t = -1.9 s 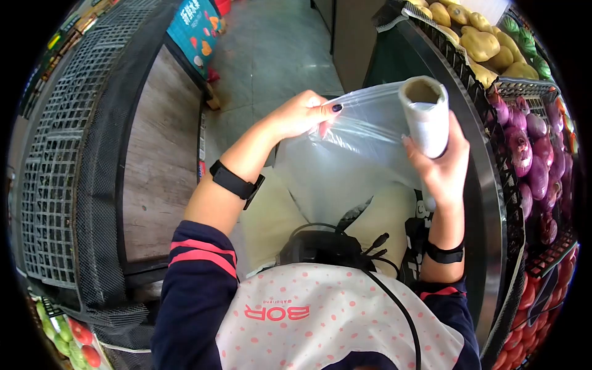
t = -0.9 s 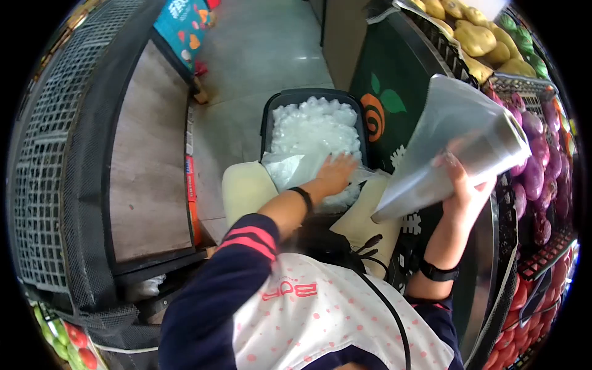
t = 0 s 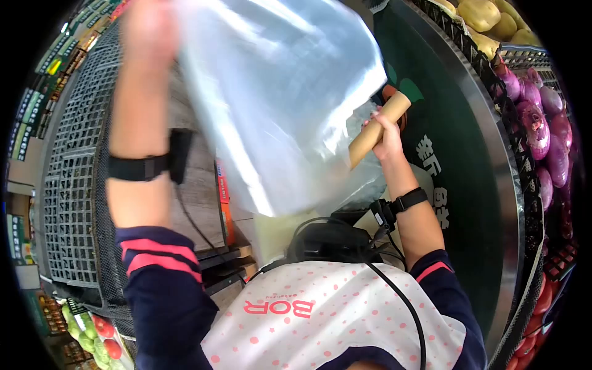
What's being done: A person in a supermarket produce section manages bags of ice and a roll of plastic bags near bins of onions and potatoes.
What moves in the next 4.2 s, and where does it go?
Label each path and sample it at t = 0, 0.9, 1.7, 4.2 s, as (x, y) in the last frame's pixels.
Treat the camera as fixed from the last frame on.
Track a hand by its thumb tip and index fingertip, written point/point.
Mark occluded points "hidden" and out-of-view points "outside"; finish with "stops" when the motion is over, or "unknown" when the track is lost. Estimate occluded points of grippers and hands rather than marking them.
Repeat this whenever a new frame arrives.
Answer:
plastic bag roll with cardboard core: (359, 148) (459, 189) (133, 139) hidden
clear plastic bag: (282, 102) (336, 156) (296, 185) (296, 185)
left hand: outside (378, 179)/(392, 155) (193, 206)/(163, 195) (267, 319)/(265, 314)
right hand: (376, 110)/(377, 107) (417, 179)/(445, 144) (344, 102)/(338, 100) (353, 103)/(353, 102)

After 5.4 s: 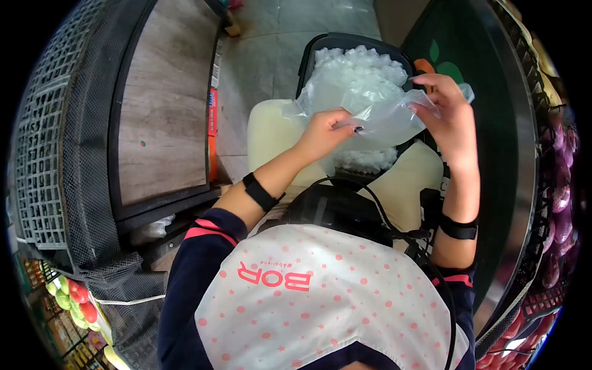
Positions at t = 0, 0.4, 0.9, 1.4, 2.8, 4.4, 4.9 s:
clear plastic bag: (370, 109) (365, 112) (328, 142) (290, 140) (335, 157) (312, 156) (316, 159)
left hand: (356, 128)/(356, 128) (289, 82)/(296, 82) (336, 151)/(338, 96) (381, 178)/(391, 167) (346, 126)/(341, 128) (312, 103)/(306, 101) unknown
right hand: (412, 103)/(412, 81) (450, 137)/(449, 138) (443, 115)/(440, 120) (390, 137)/(380, 106) (406, 139)/(405, 132) (416, 124)/(427, 98) unknown

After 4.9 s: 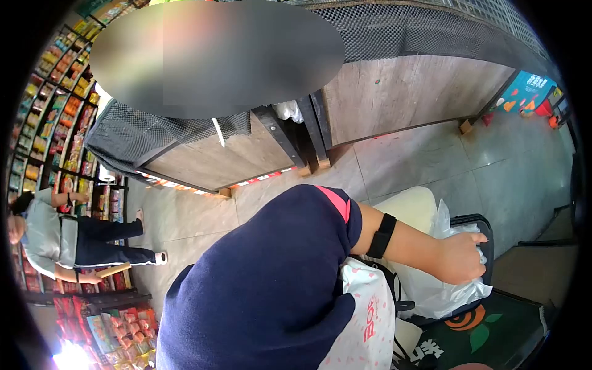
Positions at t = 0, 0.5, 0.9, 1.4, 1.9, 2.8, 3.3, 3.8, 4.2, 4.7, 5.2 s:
clear plastic bag: (444, 287) (440, 289) (441, 289) (441, 288) (458, 287) (491, 291) (458, 291) (465, 302) (477, 311) (479, 323) (472, 319)

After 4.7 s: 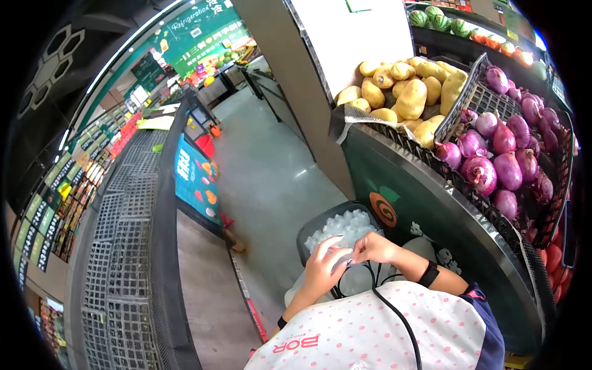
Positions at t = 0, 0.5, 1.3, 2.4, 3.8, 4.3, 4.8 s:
clear plastic bag: (352, 273) (351, 279) (334, 280) (347, 313) (349, 312) (348, 307) (345, 323)
left hand: (343, 258)/(345, 245) (347, 265)/(345, 262) (348, 302)/(351, 296) (330, 305)/(333, 299) (341, 314)/(340, 313) (340, 320)/(336, 319) (341, 330)/(330, 329)
right hand: (354, 260)/(354, 257) (353, 270)/(357, 264) (358, 292)/(359, 294) (354, 305)/(354, 301) (353, 309)/(359, 303) (356, 311)/(359, 304) (361, 328)/(361, 327)

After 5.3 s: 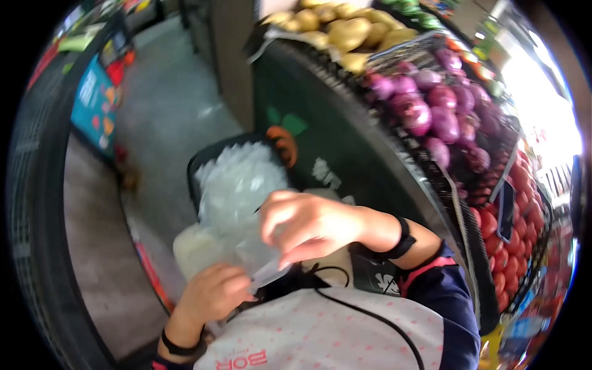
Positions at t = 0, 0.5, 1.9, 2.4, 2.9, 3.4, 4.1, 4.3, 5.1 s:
clear plastic bag: (245, 245) (241, 246) (218, 180) (211, 191) (199, 213) (236, 214) (250, 224) (240, 222) (233, 205)
left hand: (246, 295)/(243, 288) (193, 278)/(180, 274) (158, 187)/(164, 163) (163, 195)/(165, 187) (159, 216)/(156, 208) (191, 245)/(186, 234) (212, 266)/(210, 260) (183, 240)/(187, 237) (182, 233)/(183, 226)
right hand: (285, 267)/(298, 249) (270, 247)/(274, 223) (280, 155)/(265, 130) (284, 187)/(282, 186) (273, 219)/(267, 218) (288, 199)/(284, 194) (308, 191)/(300, 185) (311, 213)/(305, 210) (290, 164)/(288, 160)

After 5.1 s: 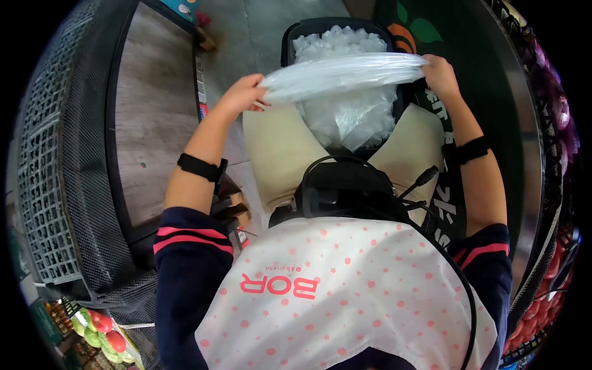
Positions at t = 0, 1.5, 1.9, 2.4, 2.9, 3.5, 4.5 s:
clear plastic bag: (347, 118) (327, 94) (306, 76) (278, 48) (356, 67) (339, 84) (342, 111)
clear plastic bag: (342, 76) (419, 80) (407, 77) (359, 59) (441, 34) hidden hidden
left hand: (265, 88)/(268, 82) (288, 90)/(280, 84) (257, 65)/(257, 63) (340, 53)/(341, 46) (318, 88)/(315, 68) (334, 67)/(342, 60) (331, 90)/(324, 84)
right hand: (423, 64)/(420, 59) (461, 26)/(462, 45) (408, 47)/(409, 45) (330, 78)/(333, 28) (425, 30)/(424, 27) (343, 69)/(339, 50) (367, 82)/(365, 77)

